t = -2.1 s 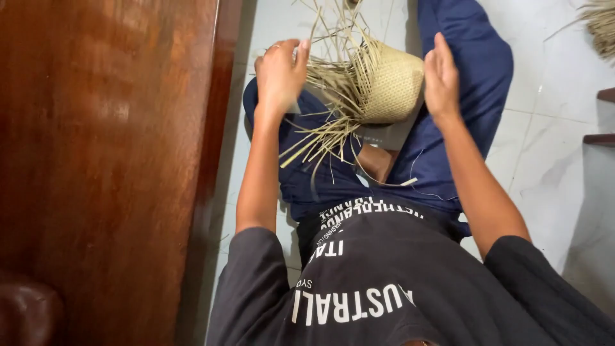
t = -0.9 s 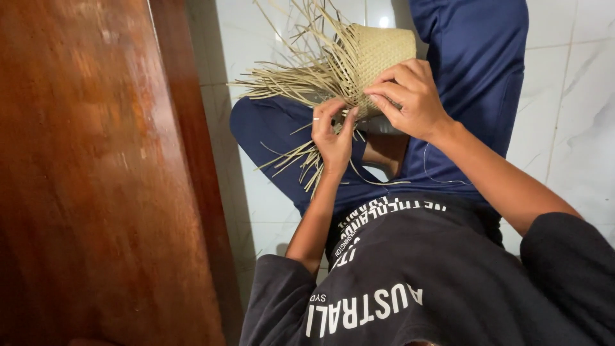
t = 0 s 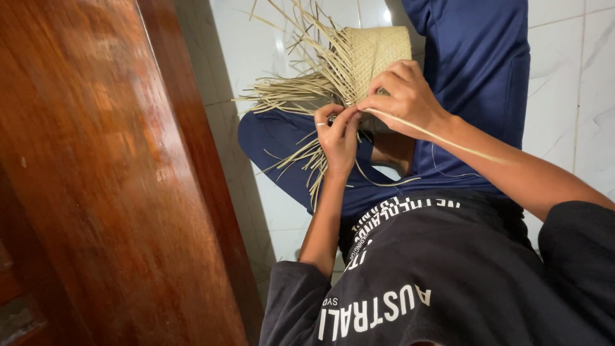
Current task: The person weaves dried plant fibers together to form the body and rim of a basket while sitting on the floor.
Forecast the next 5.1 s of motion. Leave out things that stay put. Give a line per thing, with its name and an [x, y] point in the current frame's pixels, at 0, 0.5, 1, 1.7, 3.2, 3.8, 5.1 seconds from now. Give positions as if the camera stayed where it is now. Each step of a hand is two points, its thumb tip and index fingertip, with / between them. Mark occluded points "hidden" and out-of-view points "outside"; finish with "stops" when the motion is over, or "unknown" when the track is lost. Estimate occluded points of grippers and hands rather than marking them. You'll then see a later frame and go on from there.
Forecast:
left hand: [354, 112]/[355, 107] [349, 110]/[352, 105] [350, 107]/[340, 100] [352, 105]/[349, 103] [350, 105]/[353, 98] stops
right hand: [357, 104]/[361, 105] [359, 100]/[370, 101] [456, 18]/[465, 28] [362, 101]/[367, 103] [386, 66]/[383, 79] [360, 100]/[362, 97] [385, 67]/[384, 59]

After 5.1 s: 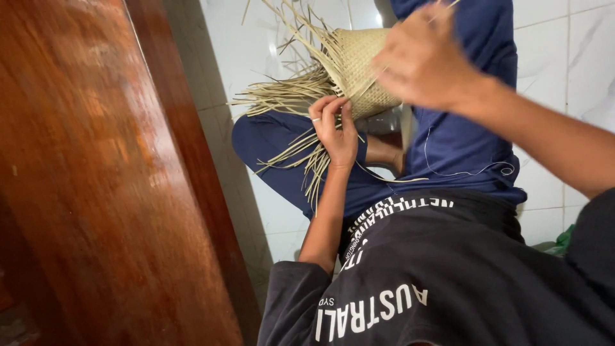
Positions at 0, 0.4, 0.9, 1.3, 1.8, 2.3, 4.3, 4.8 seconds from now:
left hand: [346, 102]/[345, 99] [346, 102]/[347, 98] [343, 101]/[344, 100] [344, 99]/[329, 90] [344, 98]/[336, 90] [344, 99]/[344, 95] [344, 94]/[339, 84] [344, 92]/[343, 88]
right hand: [380, 68]/[378, 60] [356, 96]/[355, 93] [351, 87]/[366, 90] [418, 32]/[421, 36] [389, 54]/[402, 57] [353, 87]/[352, 86] unknown

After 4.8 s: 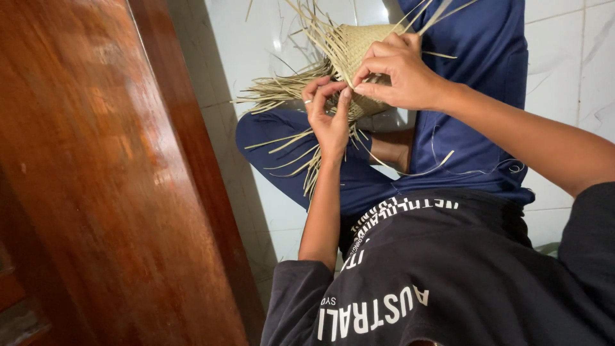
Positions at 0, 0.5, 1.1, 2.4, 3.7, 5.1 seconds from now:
left hand: [346, 90]/[345, 86] [345, 90]/[345, 87] [341, 92]/[346, 83] [342, 93]/[348, 84] [351, 80]/[339, 69] [353, 80]/[354, 78]
right hand: [356, 89]/[357, 87] [352, 93]/[350, 91] [356, 73]/[353, 79] [347, 84]/[358, 75] [374, 59]/[384, 55] [366, 78]/[365, 70]

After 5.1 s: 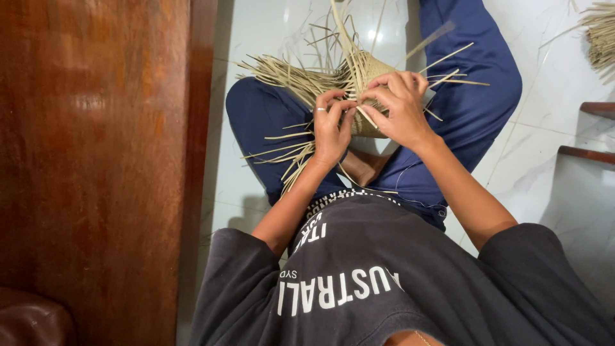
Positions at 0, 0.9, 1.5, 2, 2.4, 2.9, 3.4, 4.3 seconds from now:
right hand: [361, 106]/[364, 100] [370, 99]/[370, 103] [402, 84]/[409, 93] [423, 81]/[425, 90] [473, 75]/[482, 87] [466, 81]/[466, 77] [370, 109]/[372, 106] [405, 82]/[412, 79]

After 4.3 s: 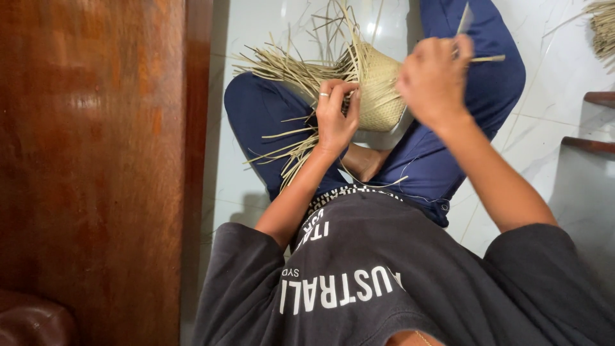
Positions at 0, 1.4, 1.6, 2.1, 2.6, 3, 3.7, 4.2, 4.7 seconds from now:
left hand: [357, 91]/[355, 87] [360, 87]/[361, 87] [356, 87]/[358, 80] [361, 86]/[359, 67] [359, 86]/[355, 70] [361, 85]/[363, 77] [364, 87]/[363, 83] [360, 82]/[360, 70] [362, 81]/[363, 64]
right hand: [404, 70]/[412, 67] [370, 81]/[379, 86] [380, 73]/[390, 77] [519, 43]/[526, 46] [388, 73]/[399, 43] [376, 77]/[377, 73] [368, 79]/[370, 80] [384, 73]/[390, 68] [535, 47]/[547, 42]

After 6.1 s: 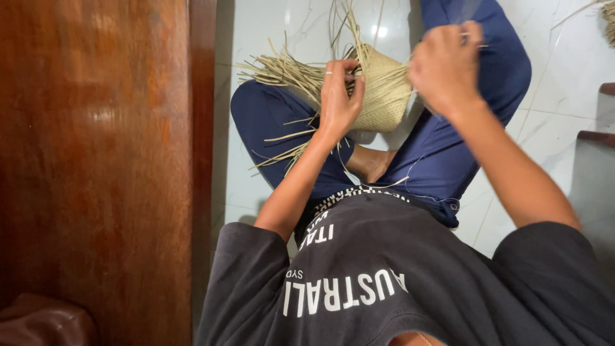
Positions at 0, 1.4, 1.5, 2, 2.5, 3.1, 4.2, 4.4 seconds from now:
right hand: [423, 56]/[429, 57] [374, 65]/[378, 73] [373, 64]/[380, 71] [507, 42]/[520, 30] [377, 64]/[374, 64] [371, 70]/[373, 66] [374, 65]/[382, 69] [374, 62]/[380, 61]

